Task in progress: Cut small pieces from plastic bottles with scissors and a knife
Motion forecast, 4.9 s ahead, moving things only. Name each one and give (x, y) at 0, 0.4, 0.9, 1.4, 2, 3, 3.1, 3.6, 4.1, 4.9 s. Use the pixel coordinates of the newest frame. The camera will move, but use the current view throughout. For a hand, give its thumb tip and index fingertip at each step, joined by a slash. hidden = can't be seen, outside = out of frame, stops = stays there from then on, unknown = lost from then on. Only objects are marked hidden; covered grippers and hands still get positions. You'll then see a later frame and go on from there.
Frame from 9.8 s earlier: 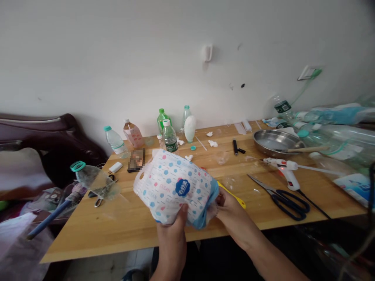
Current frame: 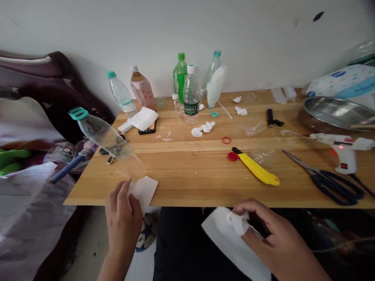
white tissue sheet: (234, 244) (234, 262) outside (203, 253) (208, 250) (198, 240) (204, 250) outside (225, 275) outside
left hand: (133, 195)/(131, 178) (142, 195)/(147, 182) outside/(198, 244) (184, 232)/(183, 224) (189, 239)/(186, 235) (176, 213)/(175, 216) (176, 220)/(176, 220) outside/(199, 241) (211, 249)/(198, 229) (208, 265)/(205, 272)
right hand: (238, 222)/(233, 214) (225, 218)/(237, 230) (225, 218)/(226, 240) (224, 234)/(220, 237) (238, 244)/(231, 242) (227, 220)/(228, 231) (230, 221)/(229, 232) (229, 280)/(219, 278) (230, 253)/(226, 262) (222, 268)/(213, 223)

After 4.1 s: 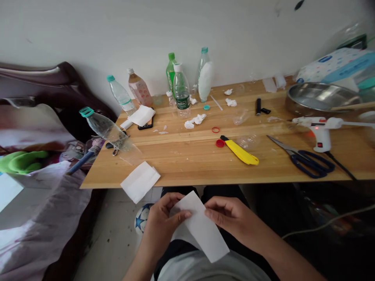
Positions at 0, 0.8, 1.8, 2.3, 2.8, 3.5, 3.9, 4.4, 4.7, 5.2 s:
white tissue sheet: (200, 226) (191, 248) (218, 236) (220, 246) (222, 241) (217, 247) (219, 249) (223, 247) (223, 246) (217, 245)
left hand: (191, 211)/(185, 199) (190, 223)/(189, 229) (216, 206)/(220, 211) (213, 205)/(210, 213) (209, 203)/(209, 213) (217, 216)/(213, 227) (215, 212)/(211, 231) (209, 209)/(203, 228) (209, 214)/(206, 227) (217, 228)/(209, 233)
right hand: (203, 209)/(202, 219) (196, 219)/(193, 190) (219, 206)/(221, 213) (214, 204)/(217, 213) (212, 212)/(212, 210) (214, 217)/(219, 227) (213, 214)/(219, 226) (221, 224)/(219, 220) (213, 226)/(230, 232) (214, 227)/(224, 234)

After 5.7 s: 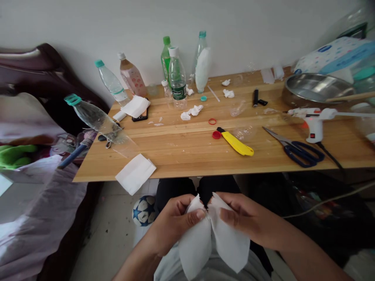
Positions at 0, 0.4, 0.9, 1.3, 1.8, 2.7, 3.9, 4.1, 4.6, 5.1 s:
white tissue sheet: (213, 236) (219, 225) (213, 228) (209, 233) (213, 237) (209, 237) (218, 232) (216, 233) (221, 268) (241, 230)
left hand: (206, 211)/(202, 214) (213, 232)/(205, 215) (205, 218)/(201, 224) (207, 218)/(202, 224) (208, 215)/(203, 221) (212, 220)/(201, 226) (215, 256)/(206, 225) (211, 252)/(207, 231) (203, 267)/(202, 274) (139, 218)/(142, 214)
right hand: (215, 215)/(215, 220) (209, 218)/(218, 220) (208, 221)/(218, 227) (209, 221)/(215, 226) (208, 221)/(213, 224) (206, 220)/(212, 226) (210, 244)/(212, 234) (215, 257)/(216, 240) (224, 274)/(242, 278) (240, 238)/(230, 211)

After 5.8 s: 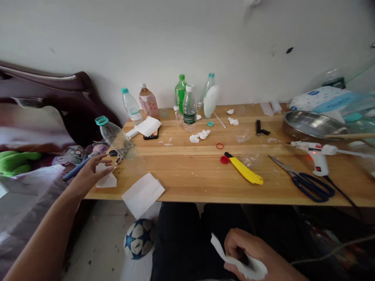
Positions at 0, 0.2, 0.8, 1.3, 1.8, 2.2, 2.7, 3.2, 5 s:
folded white tissue: (143, 195) (143, 195) (143, 195) (143, 195) (143, 195) (143, 195) (143, 195) (143, 195) (136, 134)
white tissue sheet: (239, 261) (234, 257) (196, 214) (207, 224) (210, 219) (189, 173) (181, 166) (174, 191) (206, 209)
torn white tissue piece: (106, 176) (110, 173) (118, 166) (119, 173) (123, 168) (123, 166) (114, 179) (114, 179) (124, 131)
right hand: (230, 267)/(238, 264) (221, 268)/(229, 254) (199, 224)/(198, 220) (202, 201)/(205, 215) (202, 192)/(207, 207) (182, 156)/(182, 162) (170, 149)/(174, 152) (184, 177)/(183, 175) (215, 208)/(212, 209)

